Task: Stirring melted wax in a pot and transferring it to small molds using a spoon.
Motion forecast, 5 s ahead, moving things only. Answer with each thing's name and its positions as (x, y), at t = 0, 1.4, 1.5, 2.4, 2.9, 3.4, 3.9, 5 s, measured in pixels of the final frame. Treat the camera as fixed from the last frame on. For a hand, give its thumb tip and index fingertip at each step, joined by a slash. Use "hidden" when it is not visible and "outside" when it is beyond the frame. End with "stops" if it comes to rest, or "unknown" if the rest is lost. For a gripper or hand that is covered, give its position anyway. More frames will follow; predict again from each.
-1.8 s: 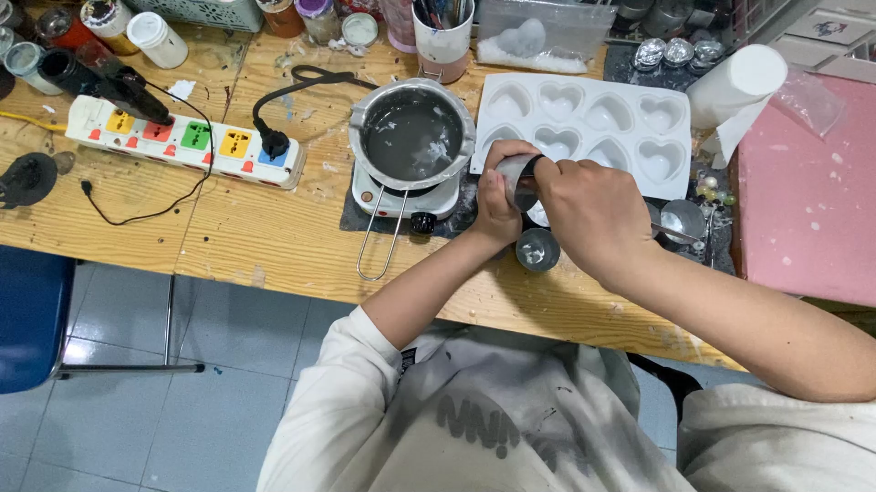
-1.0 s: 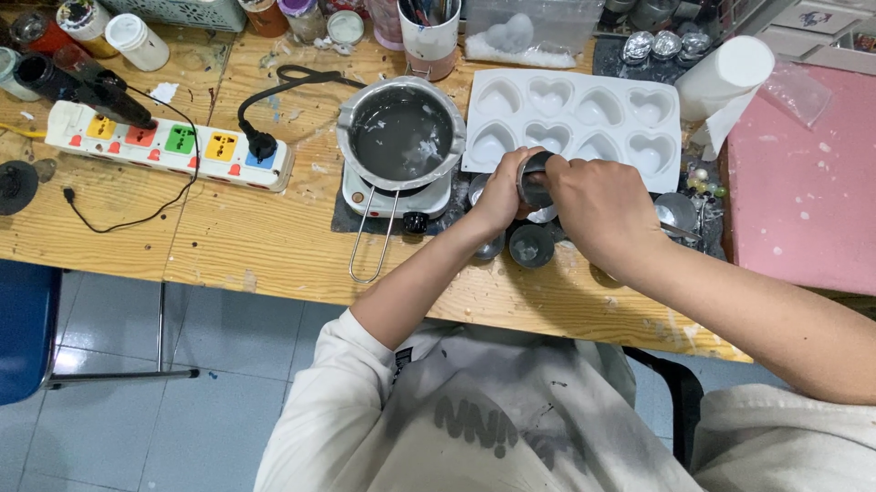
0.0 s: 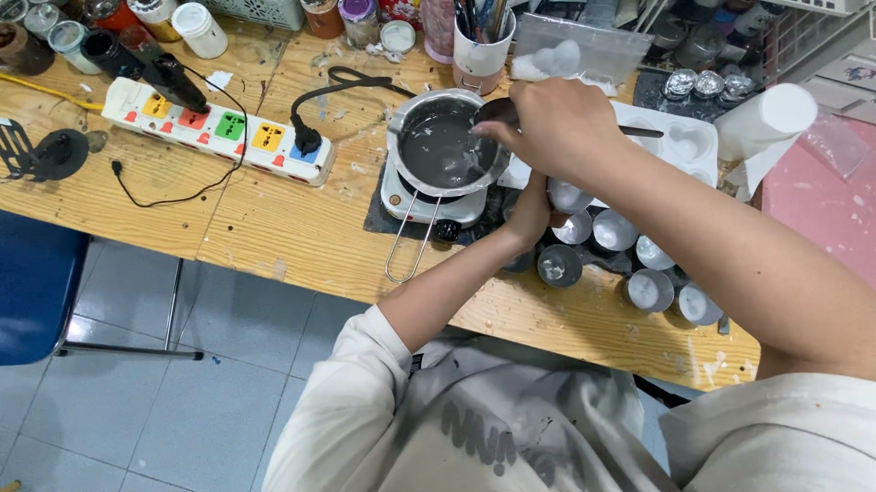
small metal cup mold: (567, 193) (553, 200) (551, 197) (565, 204) (570, 205) (551, 182) (552, 187) (564, 196)
metal spoon: (527, 116) (568, 205) (565, 203) (564, 209) (566, 211) (567, 158) (519, 118) (575, 198)
left hand: (541, 157)/(566, 189) (529, 174)/(567, 182) (529, 174)/(568, 177) (562, 178)/(565, 208) (567, 176)/(569, 206) (526, 156)/(555, 193) (529, 152)/(566, 173) (544, 157)/(574, 192)
right hand: (480, 134)/(530, 112) (597, 216)/(595, 209) (596, 215)/(594, 207) (594, 218)/(596, 214) (599, 224)/(599, 219) (542, 157)/(568, 183) (513, 121)/(527, 109) (611, 216)/(610, 212)

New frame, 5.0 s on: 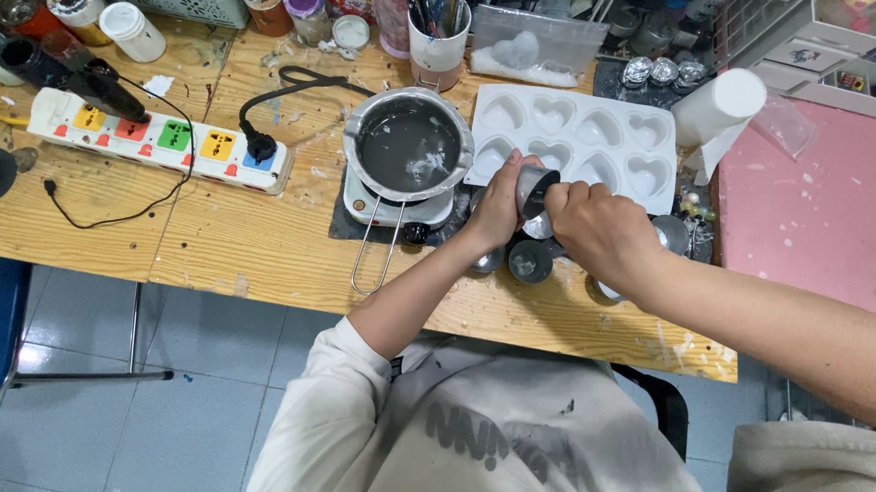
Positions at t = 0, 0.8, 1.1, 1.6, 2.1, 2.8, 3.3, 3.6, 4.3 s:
small metal cup mold: (535, 190) (539, 204) (536, 192) (541, 197) (553, 197) (534, 190) (538, 190) stops
metal spoon: (546, 193) (544, 201) (544, 204) (539, 209) (607, 273) (566, 163) (481, 152) (548, 167) (620, 189)
left hand: (513, 151)/(545, 186) (522, 187)/(542, 185) (518, 161)/(544, 182) (525, 159)/(548, 181) (543, 167)/(553, 183) (511, 157)/(535, 184) (514, 159)/(530, 178) (542, 177)/(543, 189) (518, 157)/(551, 175)
right hand: (583, 209)/(581, 205) (577, 236)/(573, 231) (570, 227)/(564, 218) (572, 229)/(568, 220) (555, 217)/(560, 226) (540, 152)/(539, 189) (449, 135)/(466, 157) (595, 94)/(508, 167) (674, 164)/(616, 178)

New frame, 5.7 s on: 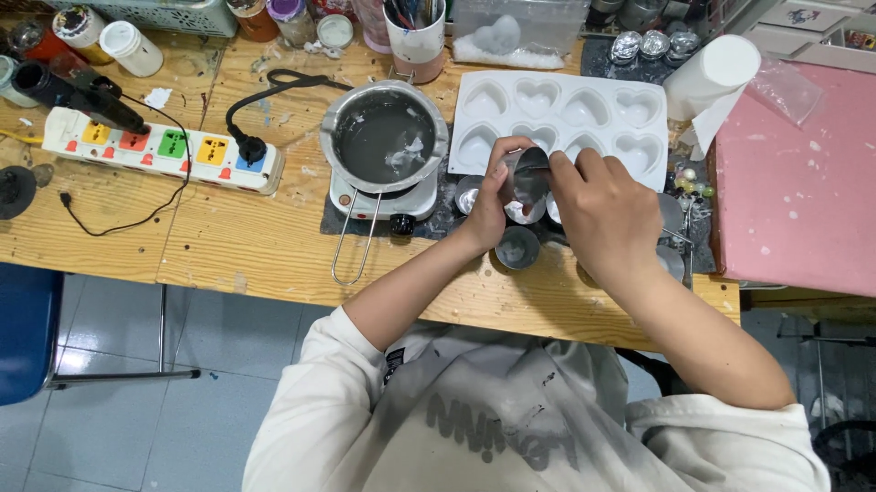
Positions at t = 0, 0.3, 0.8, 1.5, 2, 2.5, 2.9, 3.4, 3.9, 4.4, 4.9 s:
small metal cup mold: (524, 175) (535, 167) (542, 161) (522, 168) (540, 176) (531, 184) stops
metal spoon: (542, 168) (558, 165) (570, 168) (538, 168) (548, 175) (541, 185) (539, 187) (535, 191) (539, 197) (535, 193) (486, 125)
left hand: (502, 164)/(529, 148) (502, 153)/(535, 143) (521, 168)/(539, 132) (502, 158)/(537, 135) (506, 154)/(548, 156) (497, 161)/(536, 168) (501, 169)/(535, 161) (519, 152)/(555, 177) (504, 164)/(542, 169) (513, 154)/(542, 183) (507, 153)/(527, 177)
right hand: (566, 179)/(562, 158) (567, 168)/(571, 156) (574, 178)/(589, 164) (577, 176)/(574, 169) (587, 187)/(585, 175) (583, 197)/(583, 193) (571, 202)/(573, 196) (571, 207)/(570, 201) (566, 211)/(568, 212) (565, 207)/(566, 199) (472, 137)/(504, 140)

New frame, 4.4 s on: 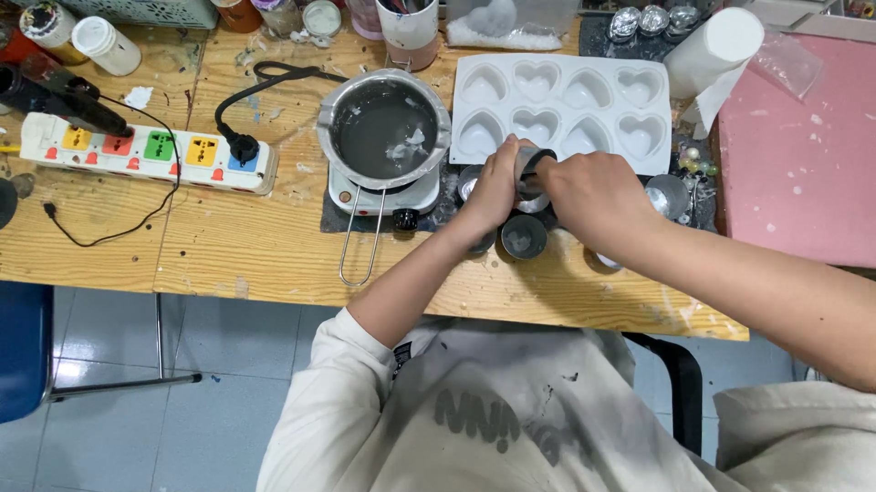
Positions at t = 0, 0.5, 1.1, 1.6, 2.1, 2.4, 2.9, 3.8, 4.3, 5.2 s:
small metal cup mold: (532, 172) (530, 168) (512, 157) (511, 163) (516, 165) (510, 156) (506, 161) (520, 165) (517, 163) (524, 167)
metal spoon: (532, 175) (480, 106) (509, 104) (533, 152) (553, 154) (533, 161) (522, 160) (526, 165) (519, 168) (539, 166)
left hand: (509, 136)/(539, 165) (502, 136)/(523, 160) (474, 130)/(525, 136) (479, 136)/(524, 139) (484, 141)/(525, 143) (476, 147)/(513, 129) (473, 153)/(508, 134) (500, 129)/(535, 143) (492, 130)/(531, 149) (501, 133)/(532, 153)
right hand: (564, 189)/(564, 180) (467, 120)/(499, 122) (501, 108)/(524, 94) (564, 164)/(551, 141) (582, 159)/(576, 145) (572, 182)/(572, 177) (561, 174)/(561, 166) (559, 186)/(557, 172) (551, 184)/(553, 176) (536, 179)/(555, 177)

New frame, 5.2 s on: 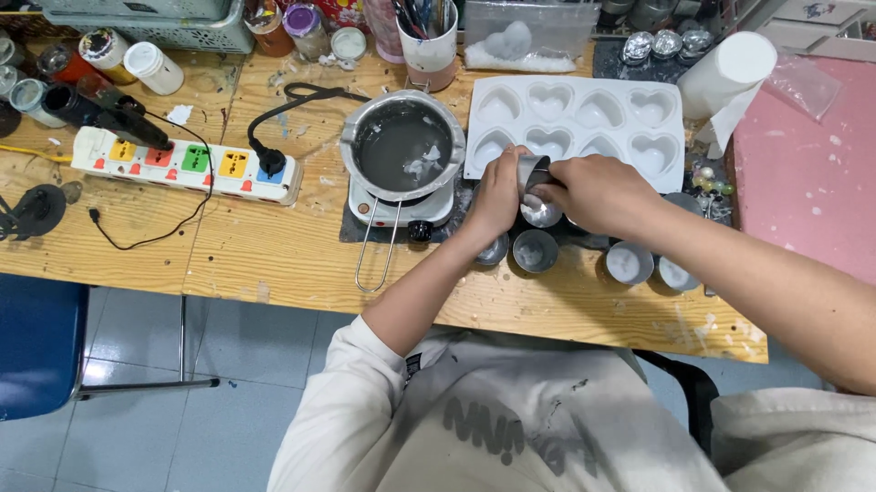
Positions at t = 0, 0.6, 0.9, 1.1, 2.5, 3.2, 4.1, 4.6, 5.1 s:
small metal cup mold: (531, 178) (518, 156) (519, 159) (520, 160) hidden (521, 170) (507, 172) (518, 181) (520, 181)
metal spoon: (545, 176) (552, 206) (528, 252) (526, 254) (456, 137) (550, 179) (516, 174) (522, 182) (526, 189)
left hand: (508, 145)/(538, 164) (491, 135)/(513, 175) (494, 135)/(513, 174) (495, 136)/(515, 178) (516, 152)/(518, 181) (493, 155)/(530, 149) (483, 173)/(507, 145) (503, 145)/(535, 165) (499, 158)/(532, 162)
right hand: (542, 189)/(560, 187) (543, 232)/(561, 207) (528, 265)/(531, 248) (529, 262)/(523, 247) (457, 149)/(446, 121) (560, 183)/(576, 185) (552, 188)/(551, 182) (551, 188)/(550, 174) (549, 204)/(547, 196)

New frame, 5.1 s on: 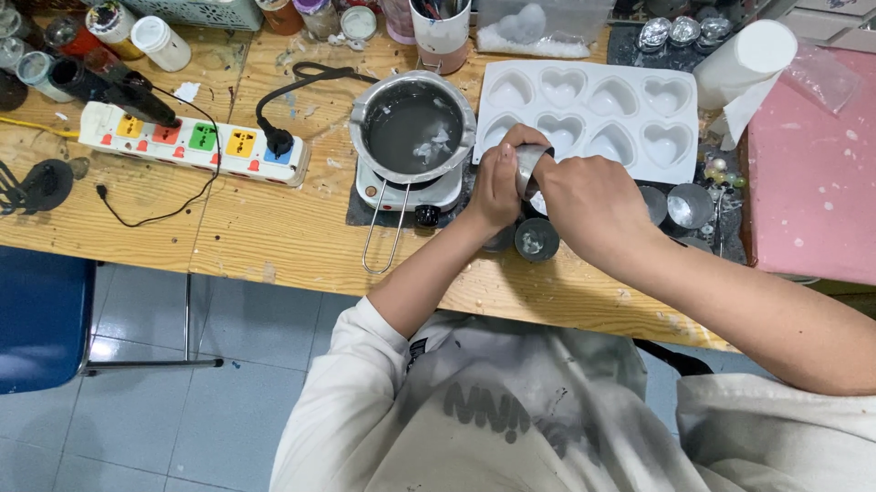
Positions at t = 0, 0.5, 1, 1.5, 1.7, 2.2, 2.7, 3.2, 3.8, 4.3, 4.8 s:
small metal cup mold: (530, 169) (529, 166) (535, 161) (537, 165) (533, 172) (525, 166) (520, 162) (519, 165) (524, 168) (548, 172) (528, 173)
metal spoon: (537, 178) (530, 176) (553, 166) (467, 103) (446, 112) (558, 152) (537, 161) (528, 167) (531, 172) (560, 182) (565, 166)
left hand: (509, 144)/(543, 150) (508, 139)/(540, 155) (512, 135)/(535, 148) (507, 134)/(530, 156) (505, 138)/(527, 155) (491, 136)/(539, 147) (482, 149)/(524, 134) (483, 145)/(528, 140) (499, 132)/(536, 150) (531, 151)/(559, 153) (506, 142)/(541, 141)
right hand: (560, 193)/(557, 185) (559, 187)/(556, 178) (547, 174)/(556, 189) (438, 119)/(470, 112) (432, 126)/(450, 101) (564, 164)/(589, 165) (576, 175)/(572, 170) (564, 179)/(565, 174) (564, 189)/(562, 181) (550, 183)/(552, 207) (540, 148)/(541, 185)

